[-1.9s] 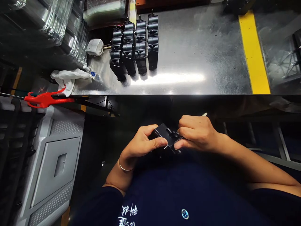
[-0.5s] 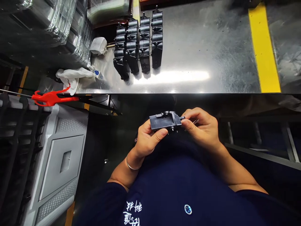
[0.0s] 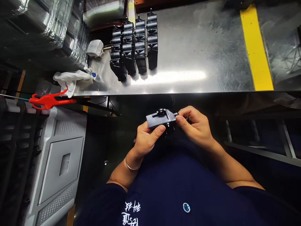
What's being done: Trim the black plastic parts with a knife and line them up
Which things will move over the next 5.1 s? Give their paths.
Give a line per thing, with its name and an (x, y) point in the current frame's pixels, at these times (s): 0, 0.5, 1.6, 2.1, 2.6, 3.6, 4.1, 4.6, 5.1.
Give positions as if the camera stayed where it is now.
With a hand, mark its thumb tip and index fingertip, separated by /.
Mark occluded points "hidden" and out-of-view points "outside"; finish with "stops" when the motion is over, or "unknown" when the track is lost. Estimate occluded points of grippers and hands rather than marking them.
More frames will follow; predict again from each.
black ribbed plastic part: (161, 119) (157, 121) (150, 122) (152, 123) (154, 119) (189, 53) (166, 34) stops
black ribbed plastic part: hidden hidden hidden hidden hidden hidden outside outside (176, 99)
slim metal trimming knife: (186, 118) (176, 122) (179, 112) (177, 125) (174, 128) (205, 49) (240, 14) (215, 62) (194, 103)
left hand: (163, 127)/(164, 120) (162, 129)/(162, 128) (155, 131)/(151, 130) (135, 106)/(146, 104) (140, 114)/(149, 113) (154, 111)/(155, 109) unknown
right hand: (175, 118)/(177, 120) (179, 122)/(168, 123) (179, 112)/(175, 114) (166, 128)/(162, 123) (164, 133)/(160, 123) (188, 57)/(196, 57) (226, 5)/(219, 24) outside (188, 100)/(184, 100)

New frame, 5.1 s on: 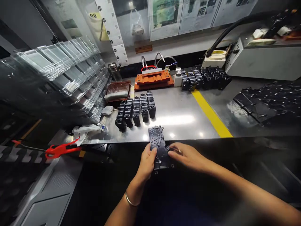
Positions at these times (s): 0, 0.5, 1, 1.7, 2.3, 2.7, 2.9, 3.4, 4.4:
black ribbed plastic part: (159, 148) (152, 157) (151, 155) (152, 155) (152, 154) (152, 154) (152, 154) (153, 154) (157, 155)
slim metal trimming knife: (175, 150) (178, 138) (176, 133) (178, 137) (179, 142) (180, 144) (180, 146) (181, 146) (184, 148)
left hand: (160, 146)/(160, 143) (152, 154)/(153, 147) (150, 154)/(153, 147) (151, 154)/(153, 148) (151, 154)/(154, 148) (151, 154)/(154, 148) (151, 154)/(153, 147) (152, 153)/(153, 147) (135, 157)/(129, 147)
right hand: (170, 148)/(169, 147) (163, 134)/(168, 138) (161, 133)/(168, 135) (163, 136)/(169, 139) (164, 144)/(172, 146) (163, 144)/(171, 146) (164, 144)/(170, 147) (166, 144)/(171, 148) (172, 156)/(171, 152)

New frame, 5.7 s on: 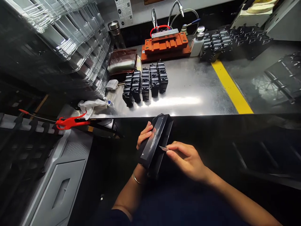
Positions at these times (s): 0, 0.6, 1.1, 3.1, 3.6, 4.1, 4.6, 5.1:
black ribbed plastic part: (156, 144) (153, 137) (148, 123) (163, 136) (161, 140) (161, 155) (162, 162) (166, 150)
slim metal trimming knife: (169, 151) (183, 134) (177, 130) (183, 136) (179, 140) (194, 130) (202, 123) (182, 125)
left hand: (153, 143)/(151, 135) (157, 140)/(151, 129) (155, 122)/(143, 114) (164, 136)/(161, 122) (161, 144)/(161, 126) (157, 153)/(166, 136) (158, 157)/(175, 152) (170, 159)/(170, 132)
right hand: (168, 150)/(165, 151) (175, 135)/(174, 127) (172, 133)/(172, 125) (177, 137)/(175, 136) (177, 137)/(173, 135) (191, 133)/(187, 131) (187, 133)/(183, 131) (181, 127)/(177, 130)

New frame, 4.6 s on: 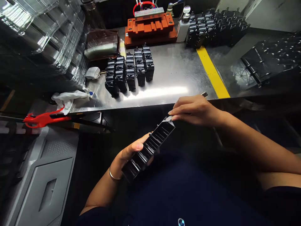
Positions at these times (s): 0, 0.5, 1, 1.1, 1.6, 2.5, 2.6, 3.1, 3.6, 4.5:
black ribbed plastic part: (149, 148) (153, 137) (155, 133) (159, 124) (161, 130) (156, 129) (157, 131) (161, 139) (162, 140) (163, 129)
slim metal trimming knife: (186, 107) (168, 110) (180, 110) (193, 114) (195, 119) (192, 120) (192, 120) (181, 131) (186, 126) (176, 127)
left hand: (144, 144)/(162, 137) (156, 144)/(157, 119) (157, 132)/(153, 122) (159, 135)/(148, 120) (160, 142)/(150, 124) (154, 137)/(147, 125) (153, 137)/(148, 125) (151, 144)/(157, 136) (154, 144)/(158, 130) (158, 133)/(159, 119)
right hand: (172, 118)/(169, 117) (166, 113)/(164, 117) (175, 116)/(172, 116) (172, 122)/(175, 117) (173, 137)/(187, 130) (178, 121)/(180, 127) (177, 123)/(180, 129) (178, 137)/(188, 138) (176, 154)/(183, 136) (167, 131)/(165, 122)

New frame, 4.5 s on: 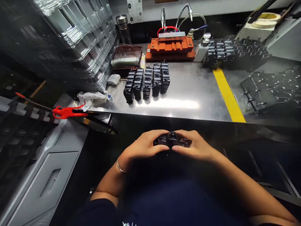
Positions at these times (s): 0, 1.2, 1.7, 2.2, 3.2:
black ribbed plastic part: (171, 142) (154, 136) (162, 151) (153, 139) (155, 141)
slim metal trimming knife: (185, 143) (179, 133) (181, 128) (178, 139) (181, 150)
left hand: (166, 145)/(169, 132) (154, 135)/(157, 134) (160, 144)/(161, 145) (152, 138)/(155, 139) (157, 147)/(159, 142)
right hand: (176, 145)/(174, 135) (178, 132)/(173, 129) (178, 128)/(179, 132) (173, 141)/(173, 141) (173, 161)/(181, 156)

